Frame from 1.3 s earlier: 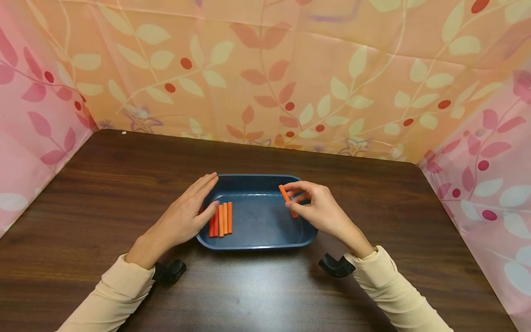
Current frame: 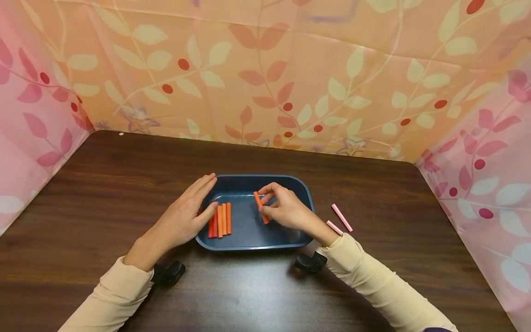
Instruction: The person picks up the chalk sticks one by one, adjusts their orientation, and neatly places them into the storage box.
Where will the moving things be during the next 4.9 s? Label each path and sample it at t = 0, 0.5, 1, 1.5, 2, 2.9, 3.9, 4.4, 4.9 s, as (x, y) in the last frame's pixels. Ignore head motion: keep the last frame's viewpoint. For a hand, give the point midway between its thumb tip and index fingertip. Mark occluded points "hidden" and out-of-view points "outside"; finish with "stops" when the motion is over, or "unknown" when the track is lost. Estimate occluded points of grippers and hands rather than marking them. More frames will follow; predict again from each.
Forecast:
orange chalk stick: (261, 207) (251, 212) (245, 212) (233, 218) stops
right hand: (257, 204) (247, 208) (241, 208) (239, 212) (254, 209) (283, 209) (316, 215) (325, 224) (331, 227)

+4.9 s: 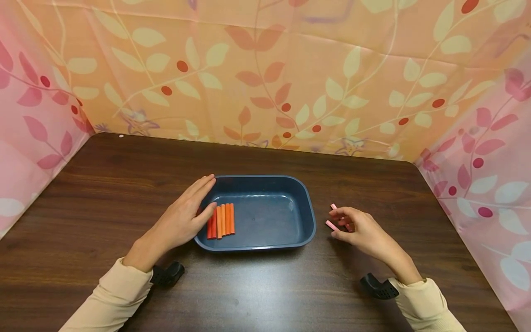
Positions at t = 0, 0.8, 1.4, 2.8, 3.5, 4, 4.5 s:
pink chalk stick: (338, 231) (338, 232) (338, 226) (320, 207) (296, 204) (284, 202) (270, 204)
right hand: (330, 227) (332, 229) (332, 222) (313, 203) (290, 199) (276, 197) (262, 200)

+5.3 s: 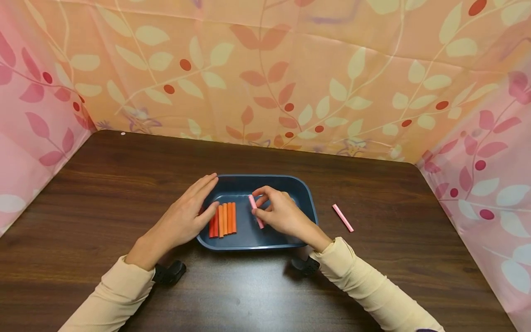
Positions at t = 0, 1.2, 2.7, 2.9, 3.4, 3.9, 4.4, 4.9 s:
pink chalk stick: (256, 211) (242, 219) stops
right hand: (250, 205) (251, 208) (304, 201) (312, 200) (328, 201) (339, 206) (340, 213) (341, 216)

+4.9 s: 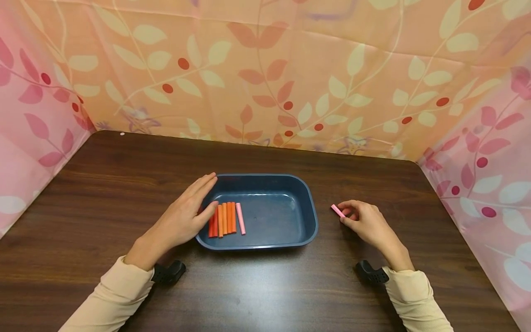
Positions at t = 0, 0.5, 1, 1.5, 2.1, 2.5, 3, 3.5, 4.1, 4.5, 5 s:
pink chalk stick: (344, 217) (345, 216) (343, 214) (337, 212) (331, 205) (324, 199) (308, 197) (291, 197) (274, 202) (265, 206) (258, 213)
right hand: (341, 215) (342, 214) (340, 212) (335, 209) (328, 202) (320, 196) (304, 194) (287, 194) (269, 199) (259, 204) (253, 210)

